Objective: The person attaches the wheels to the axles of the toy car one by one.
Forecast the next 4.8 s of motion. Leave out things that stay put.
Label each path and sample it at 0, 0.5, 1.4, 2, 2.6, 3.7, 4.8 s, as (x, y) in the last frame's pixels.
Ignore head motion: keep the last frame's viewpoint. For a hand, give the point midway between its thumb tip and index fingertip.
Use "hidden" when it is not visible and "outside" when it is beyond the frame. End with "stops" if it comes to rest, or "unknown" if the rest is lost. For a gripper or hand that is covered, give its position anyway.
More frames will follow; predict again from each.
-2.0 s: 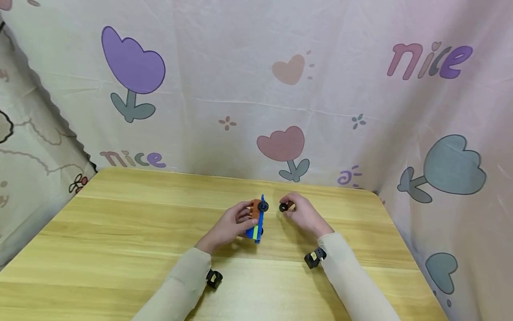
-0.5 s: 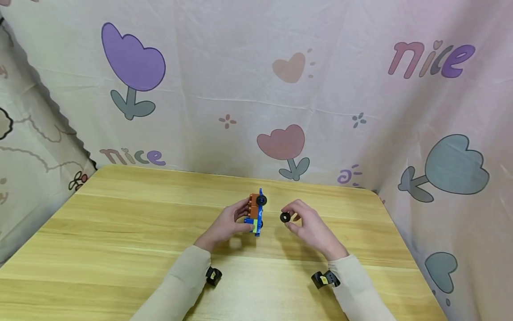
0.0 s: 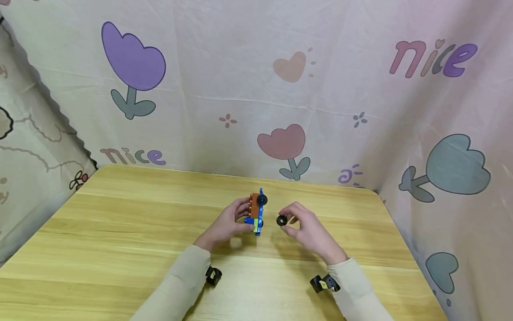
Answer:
black toy wheel: (281, 220) (279, 222) (267, 227) stops
right hand: (276, 224) (273, 226) (259, 232) (257, 232) (256, 230) (260, 223) (260, 228)

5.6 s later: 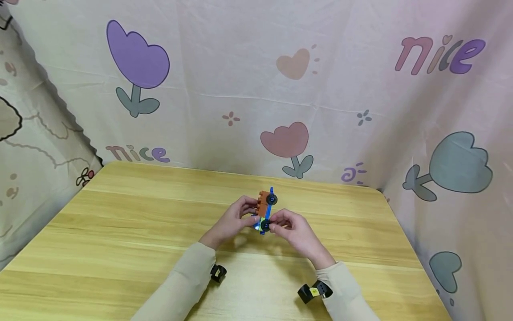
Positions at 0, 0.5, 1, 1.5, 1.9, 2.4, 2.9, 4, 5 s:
blue and orange toy car: (264, 210) (264, 213) (264, 216) (265, 220) (265, 223) (266, 220) (268, 215) (265, 199) (262, 201)
black toy wheel: (265, 225) (259, 228) (255, 232) (253, 234) (251, 235) (252, 230) (253, 224) (252, 206) (250, 209)
left hand: (254, 211) (255, 210) (255, 214) (256, 219) (256, 222) (251, 217) (245, 214) (245, 197) (243, 199)
right hand: (265, 226) (269, 222) (278, 211) (273, 214) (271, 220) (275, 221) (277, 216) (273, 201) (270, 204)

